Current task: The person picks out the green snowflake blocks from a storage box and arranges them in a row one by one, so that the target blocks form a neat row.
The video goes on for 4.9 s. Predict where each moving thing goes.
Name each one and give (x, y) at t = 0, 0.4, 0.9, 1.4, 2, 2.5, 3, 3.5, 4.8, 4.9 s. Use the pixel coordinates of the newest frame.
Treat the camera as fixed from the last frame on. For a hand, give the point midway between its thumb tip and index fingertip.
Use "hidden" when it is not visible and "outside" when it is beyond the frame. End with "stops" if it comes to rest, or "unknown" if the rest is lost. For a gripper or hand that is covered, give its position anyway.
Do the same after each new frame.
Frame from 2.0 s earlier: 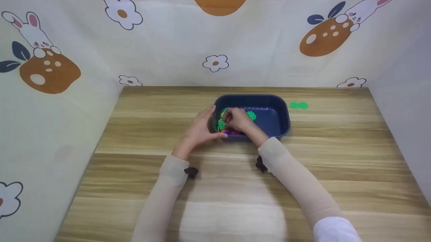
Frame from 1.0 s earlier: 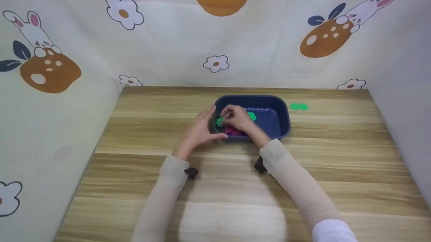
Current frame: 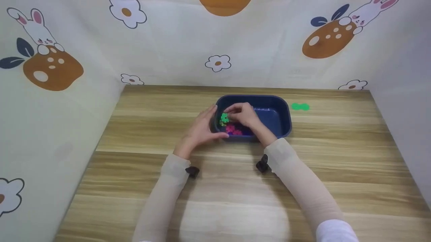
green snowflake block: (224, 118) (227, 115) (236, 109) (245, 103) (257, 96) (267, 93) (278, 93) (290, 91) (310, 95) (311, 96)
right hand: (225, 116) (227, 113) (235, 106) (245, 101) (257, 95) (267, 93) (278, 91) (291, 90) (310, 95) (311, 96)

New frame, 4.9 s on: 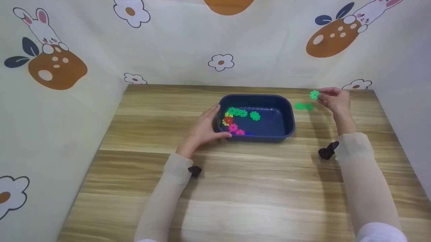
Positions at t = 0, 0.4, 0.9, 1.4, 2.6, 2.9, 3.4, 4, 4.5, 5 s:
green snowflake block: (315, 95) (317, 99) (318, 103) (318, 106) stops
right hand: (315, 95) (318, 99) (318, 103) (317, 106) (320, 104) (321, 101) (314, 94) (301, 89) (287, 93) (272, 98)

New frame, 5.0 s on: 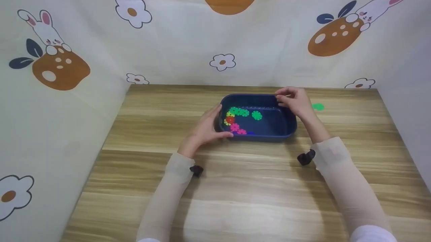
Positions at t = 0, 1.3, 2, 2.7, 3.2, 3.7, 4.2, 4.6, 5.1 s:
green snowflake block: (257, 116) (257, 116) (257, 117) (254, 116) (251, 116) (252, 114) (259, 106) (271, 97) (287, 92)
right hand: (274, 97) (255, 113) (255, 120) (253, 116) (251, 115) (251, 112) (259, 104) (270, 95) (287, 91)

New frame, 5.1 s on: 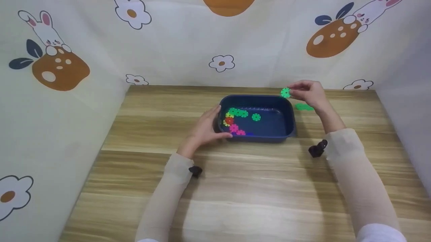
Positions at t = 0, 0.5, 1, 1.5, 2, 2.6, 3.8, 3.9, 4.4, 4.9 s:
green snowflake block: (286, 93) (302, 92) (314, 95) (322, 99) (326, 102) (328, 106) stops
right hand: (285, 92) (303, 91) (314, 95) (322, 99) (326, 103) (327, 106) (330, 107) (329, 107) (328, 106) (322, 105)

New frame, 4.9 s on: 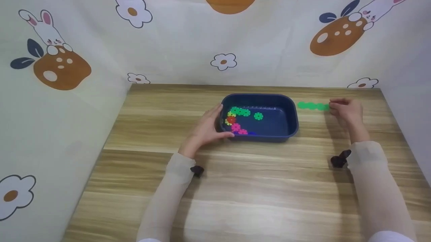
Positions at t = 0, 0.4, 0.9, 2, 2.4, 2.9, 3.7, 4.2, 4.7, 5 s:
right hand: (325, 104) (319, 102) (313, 100) (288, 96) (275, 97) (262, 103) (257, 115) (257, 118) (255, 116) (254, 114)

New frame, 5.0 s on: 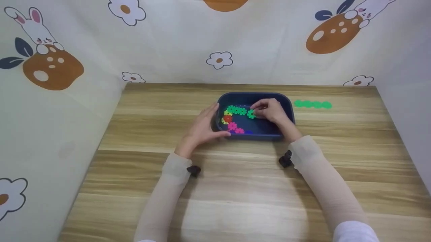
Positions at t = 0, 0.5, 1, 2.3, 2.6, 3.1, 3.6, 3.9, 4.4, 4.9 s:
green snowflake block: (251, 114) (253, 109) (263, 101) (320, 93) (330, 94) (339, 99) (339, 104) (338, 104) stops
right hand: (251, 112) (252, 108) (262, 99) (320, 93) (330, 95) (338, 100) (338, 103) stops

